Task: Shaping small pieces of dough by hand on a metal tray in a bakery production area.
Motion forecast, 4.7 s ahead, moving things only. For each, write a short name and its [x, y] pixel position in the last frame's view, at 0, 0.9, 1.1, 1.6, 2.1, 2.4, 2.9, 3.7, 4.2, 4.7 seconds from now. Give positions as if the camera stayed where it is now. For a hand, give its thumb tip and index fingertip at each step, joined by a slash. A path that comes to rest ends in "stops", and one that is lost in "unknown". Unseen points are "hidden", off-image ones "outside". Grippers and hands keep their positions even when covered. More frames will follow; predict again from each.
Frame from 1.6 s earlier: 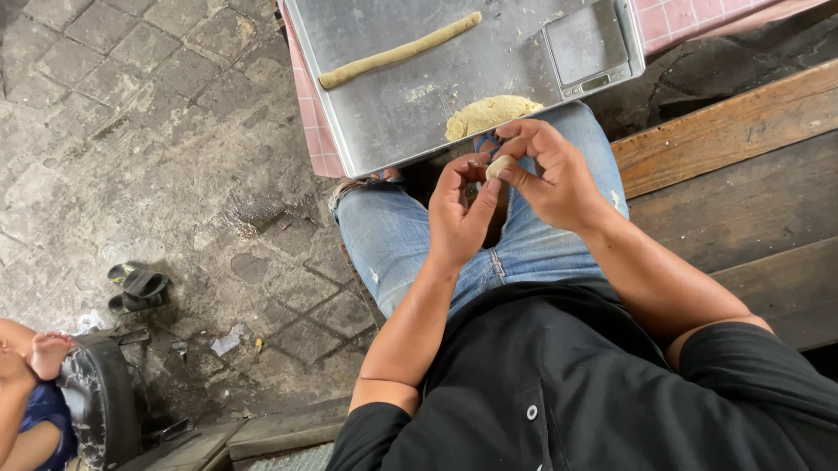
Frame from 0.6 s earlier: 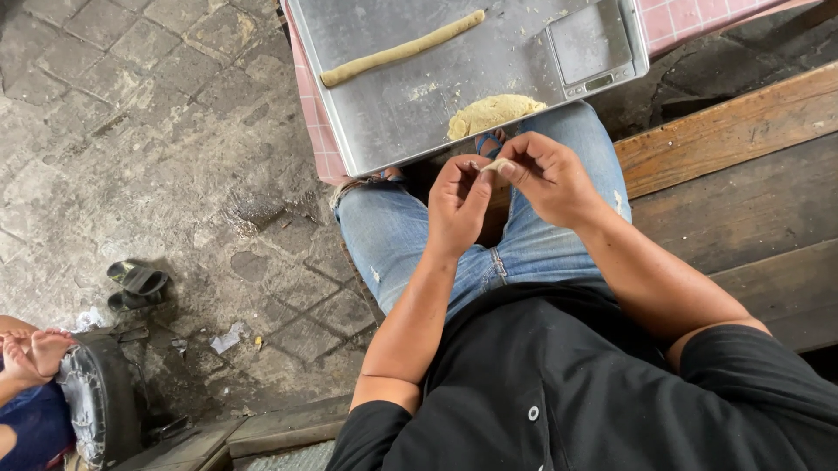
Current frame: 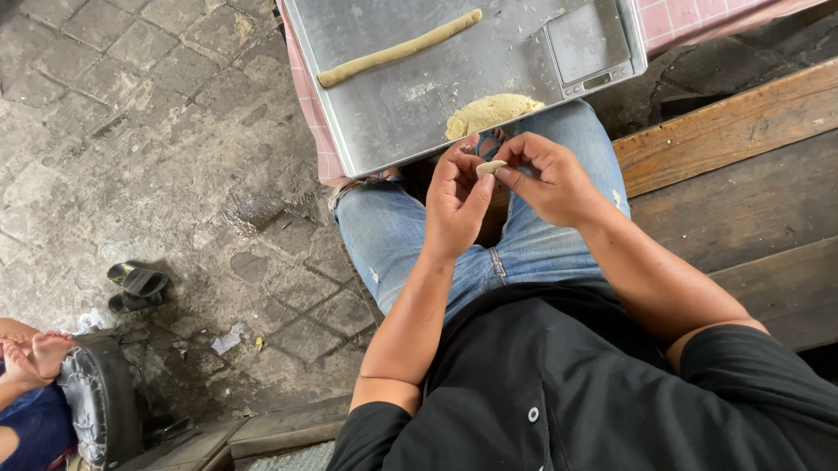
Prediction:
left hand: [487, 177]/[474, 141] [486, 175]/[477, 161] [479, 161]/[465, 159] [483, 176]/[480, 155] [493, 177]/[479, 156] [491, 174]/[480, 154] [490, 173]/[481, 169] [493, 172]/[488, 168] stops

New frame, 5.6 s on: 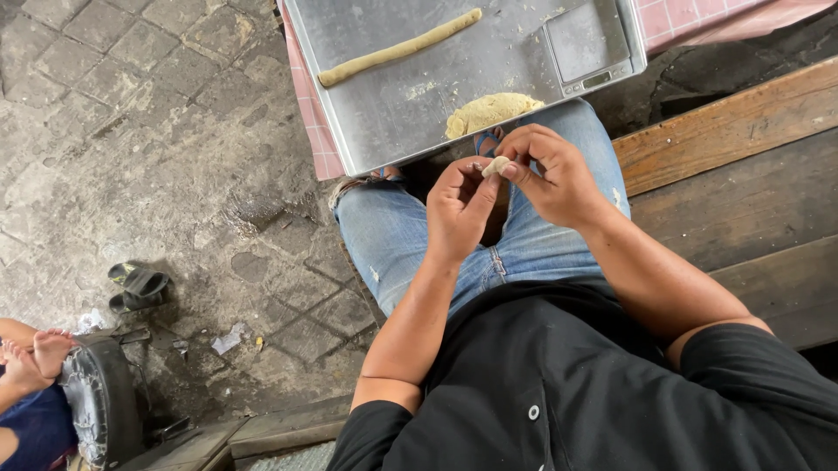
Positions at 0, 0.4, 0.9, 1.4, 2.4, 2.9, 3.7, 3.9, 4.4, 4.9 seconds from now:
small piece of dough: [495, 166] [496, 170] [498, 167] [494, 169] [486, 162] [485, 155] [483, 150] [492, 152] [476, 151] [474, 145]
left hand: [495, 176]/[490, 167] [497, 178]/[492, 170] [495, 177]/[491, 167] [497, 178]/[491, 168] [485, 165]/[486, 159] [484, 158]/[481, 151] [478, 154]/[478, 149] [493, 152]/[493, 148] [471, 151]/[473, 145] [470, 154]/[467, 146]
right hand: [497, 164]/[503, 165] [498, 166]/[508, 168] [500, 168]/[505, 162] [501, 165]/[507, 169] [497, 166]/[499, 138] [499, 162]/[498, 151] [493, 159]/[491, 155] [495, 160]/[494, 147] [475, 156]/[478, 150] [484, 152]/[486, 152]

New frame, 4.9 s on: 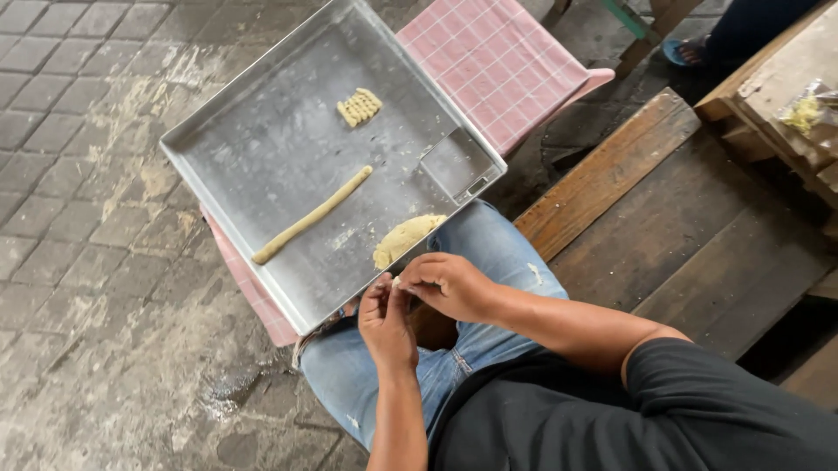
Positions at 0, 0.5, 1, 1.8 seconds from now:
small piece of dough: [397, 281] [423, 279] [409, 298] [400, 298]
left hand: [398, 287]/[393, 281] [418, 285]/[410, 277] [400, 295]/[402, 299] [372, 298]/[382, 263]
right hand: [405, 287]/[406, 286] [427, 285]/[436, 276] [408, 299]/[406, 289] [404, 309]/[405, 298]

